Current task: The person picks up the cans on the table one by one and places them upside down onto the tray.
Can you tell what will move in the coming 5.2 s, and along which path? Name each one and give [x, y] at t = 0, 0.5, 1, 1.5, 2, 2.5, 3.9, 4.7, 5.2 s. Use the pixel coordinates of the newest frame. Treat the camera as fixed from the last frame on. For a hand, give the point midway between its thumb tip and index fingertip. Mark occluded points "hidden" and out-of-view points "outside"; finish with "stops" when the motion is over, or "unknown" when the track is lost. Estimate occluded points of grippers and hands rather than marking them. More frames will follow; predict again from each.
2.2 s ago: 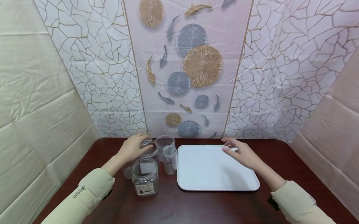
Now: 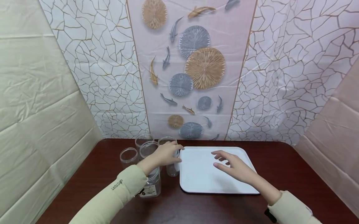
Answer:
slim clear plastic can: [173, 164] [173, 164] [172, 163] [174, 156] [183, 143] [186, 135] [193, 129] [196, 132] [195, 133]
left hand: [187, 154] [185, 154] [182, 156] [183, 147] [186, 137] [183, 128] [184, 123] [187, 126] [185, 128]
right hand: [215, 157] [213, 158] [213, 158] [212, 155] [215, 150] [215, 143] [215, 128] stops

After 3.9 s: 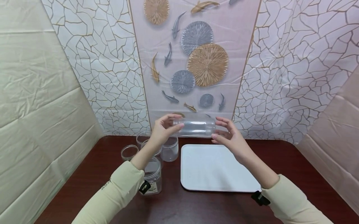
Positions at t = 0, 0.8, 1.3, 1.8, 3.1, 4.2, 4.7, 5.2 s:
slim clear plastic can: [195, 128] [198, 130] [197, 131] [202, 134] [215, 131] [222, 133] [229, 134] [233, 137]
left hand: [186, 121] [189, 125] [187, 127] [185, 128] [203, 150] [192, 174] stops
right hand: [217, 126] [217, 128] [216, 128] [221, 128] [230, 125] [236, 127] [243, 128] [243, 129]

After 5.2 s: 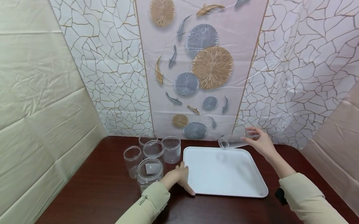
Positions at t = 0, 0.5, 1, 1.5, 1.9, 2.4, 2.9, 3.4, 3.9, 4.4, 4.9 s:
slim clear plastic can: [236, 140] [243, 141] [244, 142] [245, 145] stops
right hand: [247, 132] [251, 134] [251, 134] [249, 135] [249, 137] [247, 138] [245, 138] [245, 137] [245, 137] [245, 138] [240, 137]

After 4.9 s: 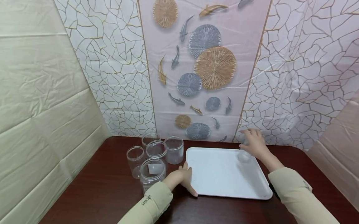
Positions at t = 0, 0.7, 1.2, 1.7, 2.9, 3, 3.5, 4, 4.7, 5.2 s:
tall wider clear plastic can: [136, 162] [136, 162] [136, 162] [136, 162] [136, 162] [136, 162] [136, 162] [136, 162] [136, 160] [133, 154]
left hand: [197, 180] [197, 180] [198, 182] [202, 177] [156, 142] [152, 141] [149, 146] [147, 152] [145, 150] [142, 144]
right hand: [243, 137] [223, 150] [216, 155] [220, 158] [230, 160] [229, 159] [229, 154] [226, 156] [226, 156] [222, 155]

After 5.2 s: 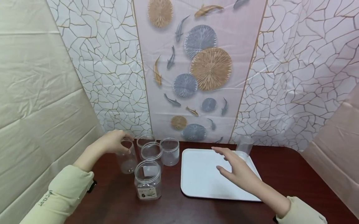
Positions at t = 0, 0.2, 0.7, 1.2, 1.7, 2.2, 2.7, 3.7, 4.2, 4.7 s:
tall wider clear plastic can: [127, 156] [127, 152] [132, 142] [157, 132] [171, 126] [181, 117] [190, 118] [200, 132] [201, 135] [206, 140]
left hand: [136, 146] [136, 142] [138, 132] [156, 126] [163, 120] [165, 111] [173, 115] [183, 127] [185, 130] [185, 134]
right hand: [218, 156] [216, 155] [215, 154] [218, 149] [218, 144] [228, 131] [229, 125] [225, 129] [225, 132] [228, 135]

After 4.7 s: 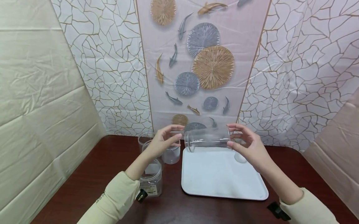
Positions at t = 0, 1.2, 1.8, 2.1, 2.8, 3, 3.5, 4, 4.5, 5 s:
tall wider clear plastic can: [208, 139] [232, 150] [231, 150] [232, 150] [237, 150] [239, 151] [244, 152] [247, 155] [250, 160] [251, 163]
left hand: [186, 132] [198, 169] [194, 174] [193, 176] [192, 178] stops
right hand: [230, 134] [242, 141] [241, 141] [241, 142] [244, 141] [246, 142] [248, 143] [251, 145] [251, 150] [251, 153]

